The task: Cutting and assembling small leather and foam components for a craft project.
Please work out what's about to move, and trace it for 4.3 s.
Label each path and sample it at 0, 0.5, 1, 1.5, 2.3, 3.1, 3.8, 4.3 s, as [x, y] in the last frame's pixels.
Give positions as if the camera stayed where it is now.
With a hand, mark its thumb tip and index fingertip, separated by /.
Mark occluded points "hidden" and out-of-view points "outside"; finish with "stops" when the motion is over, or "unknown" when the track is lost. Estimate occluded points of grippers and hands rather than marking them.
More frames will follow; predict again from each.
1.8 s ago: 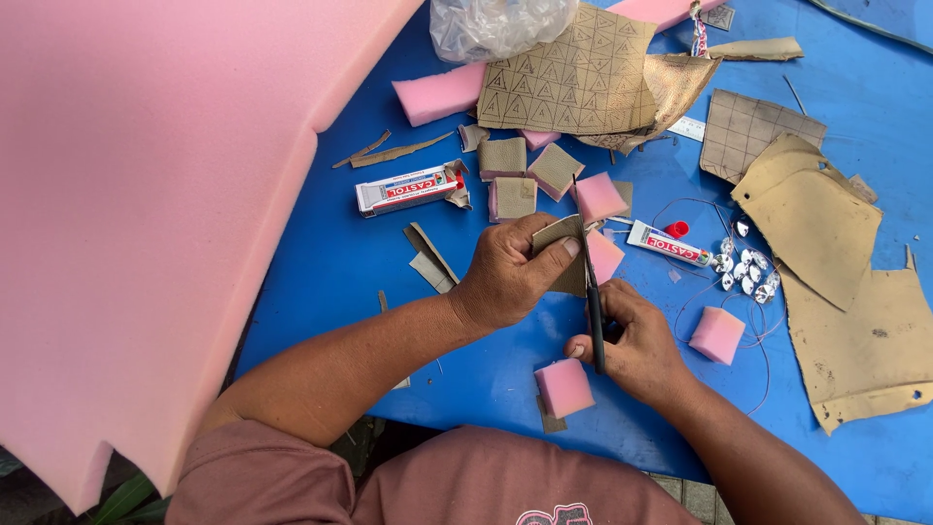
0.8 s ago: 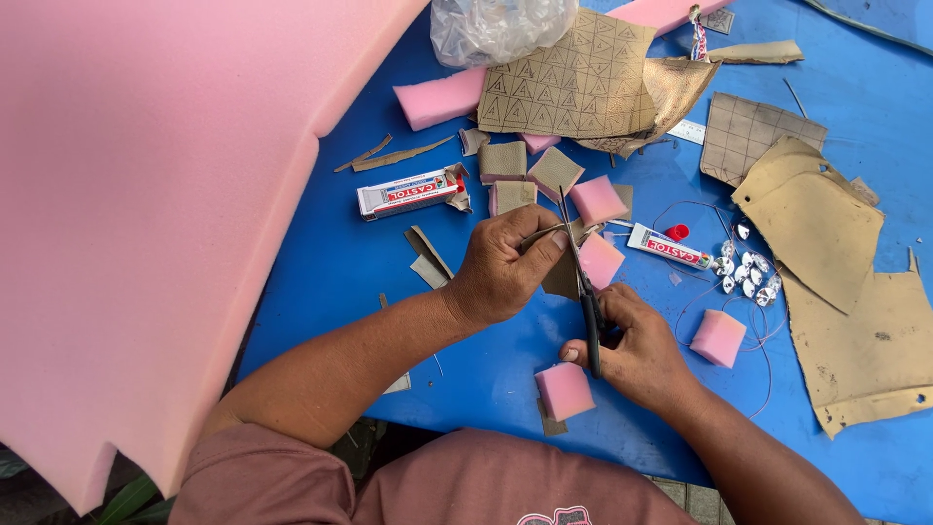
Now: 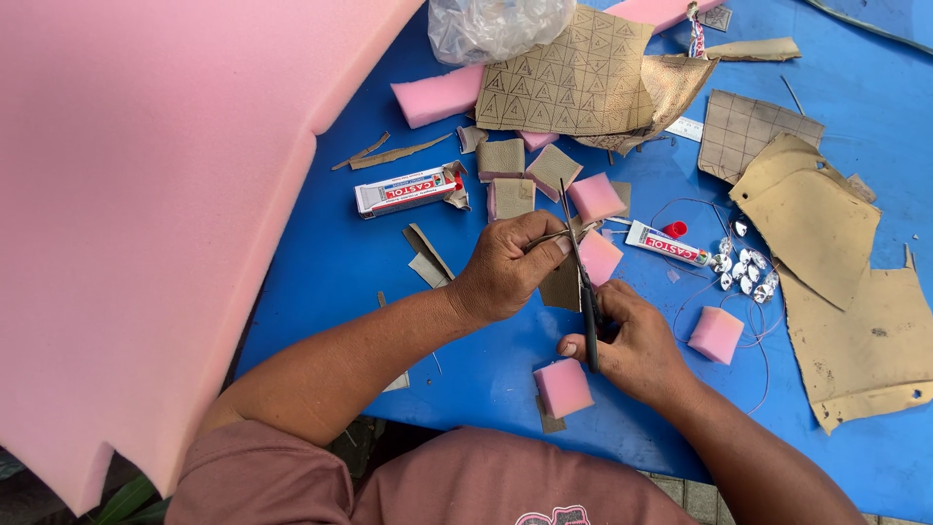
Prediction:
black-handled scissors: [583, 280] [582, 280] [586, 277] [633, 263] [716, 241] [722, 262] [681, 254] [695, 256]
tan leather piece with a hole: [560, 274] [557, 277] [558, 284] [577, 274] [620, 279] [617, 315] [599, 297] [606, 291]
pink foam block: [563, 388] [563, 388] [563, 388] [563, 388] [564, 363] [571, 307] [564, 308] [572, 301]
left hand: [564, 235]/[563, 255] [566, 239]/[560, 260] [569, 246]/[567, 263] [568, 241]/[565, 238] [558, 387]/[567, 336] [579, 293]/[592, 273] [564, 289]/[593, 269] [555, 309]/[595, 262]
right hand: [555, 335]/[593, 333] [560, 335]/[596, 335] [566, 327]/[602, 334] [590, 322]/[606, 279] [651, 278]/[671, 256] [647, 298]/[660, 281] [629, 281]/[645, 273] [638, 279]/[656, 269]

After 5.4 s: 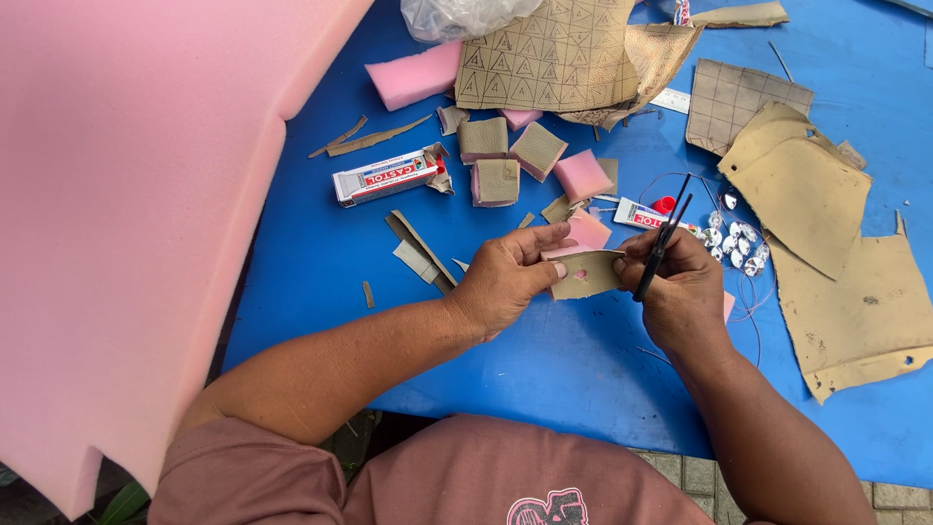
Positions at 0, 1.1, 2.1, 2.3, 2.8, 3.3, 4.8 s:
black-handled scissors: [660, 244] [711, 282] [579, 274] [578, 274] [578, 269] stops
tan leather piece with a hole: [586, 274] [596, 284] [542, 218] [544, 220] [544, 218] [538, 215] [548, 225]
pink foam block: [561, 257] [582, 269] [517, 203] [519, 203] [520, 202] [517, 200] [525, 211]
left hand: [565, 273]/[570, 226] [595, 308]/[584, 241] [537, 213]/[521, 196] [541, 215]/[524, 197] [540, 216]/[522, 195] [538, 214]/[518, 190] [556, 220]/[545, 200]
right hand: [617, 260]/[636, 250] [602, 295]/[623, 263] [562, 337]/[588, 332] [560, 332]/[587, 328] [555, 331]/[584, 322] stops

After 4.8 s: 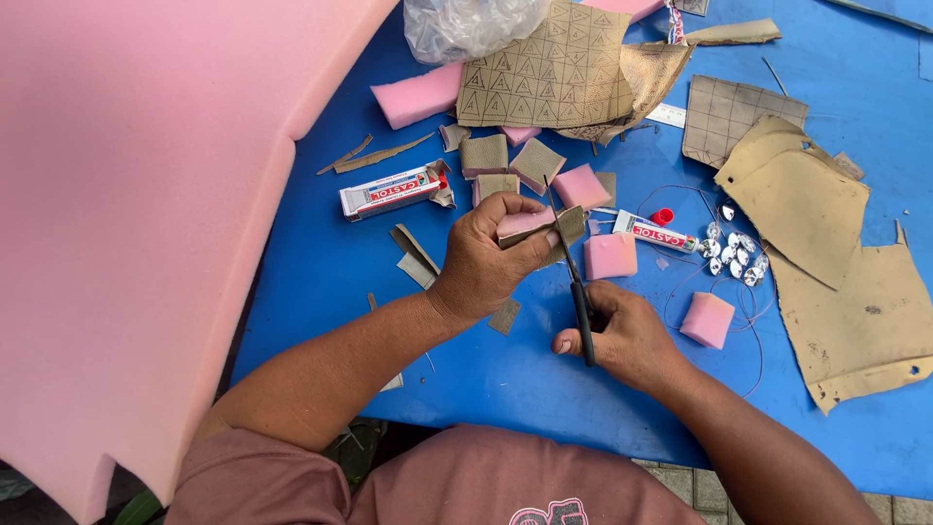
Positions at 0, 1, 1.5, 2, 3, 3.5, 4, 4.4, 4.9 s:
black-handled scissors: [574, 274] [572, 277] [571, 277] [571, 276] [579, 307] [551, 320] stops
tan leather piece with a hole: [547, 236] [552, 248] [553, 252] [551, 256] [518, 217] [545, 254] [577, 273] [582, 292] [576, 297]
pink foam block: [525, 223] [523, 231] [522, 235] [522, 235] [521, 195] [537, 229] [566, 253] [582, 268] [578, 274]
left hand: [555, 231]/[544, 212] [552, 227]/[550, 222] [552, 231]/[555, 230] [552, 236]/[555, 236] [514, 189]/[527, 182] [539, 249]/[557, 213] [573, 280]/[567, 236] [568, 269]/[580, 259] [575, 279]/[573, 259]
right hand: [554, 334]/[584, 331] [549, 336]/[577, 331] [552, 341]/[581, 334] [551, 339]/[586, 338] [601, 373]/[626, 308] [608, 352]/[616, 350] [624, 295]/[627, 276] [605, 285]/[613, 279] [578, 309]/[602, 264]

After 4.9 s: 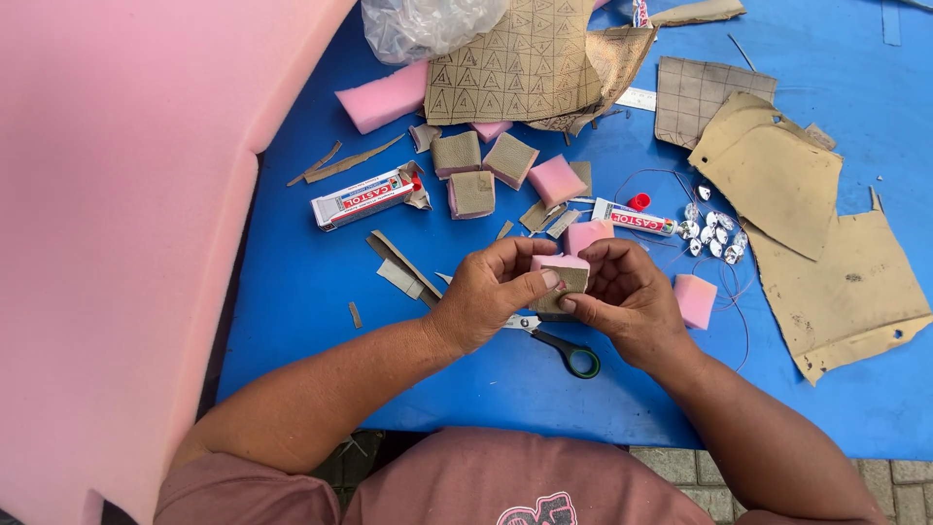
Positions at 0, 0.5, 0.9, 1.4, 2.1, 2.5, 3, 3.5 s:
black-handled scissors: [528, 324] [528, 324] [528, 324] [528, 324] [531, 313] [554, 308] [589, 278] [560, 279]
tan leather piece with a hole: [560, 289] [559, 284] [552, 308] [541, 282] [464, 209] [442, 195] [463, 213] [492, 248]
pink foam block: [560, 265] [558, 265] [553, 294] [542, 259] [475, 187] [450, 169] [475, 191] [503, 225]
long narrow leather strip: [407, 270] [407, 270] [407, 270] [407, 270] [407, 270] [454, 290] [560, 197] [572, 223]
left hand: [556, 271]/[554, 251] [567, 293]/[563, 265] [551, 299]/[564, 261] [547, 281]/[544, 256] [478, 212]/[481, 176] [457, 201]/[451, 161] [479, 222]/[480, 180] [515, 251]/[514, 227]
right hand: [562, 301]/[584, 254] [567, 300]/[589, 260] [571, 313]/[578, 263] [571, 311]/[575, 294] [590, 346]/[600, 318] [623, 335]/[627, 310] [605, 358]/[599, 322] [567, 364]/[592, 321]

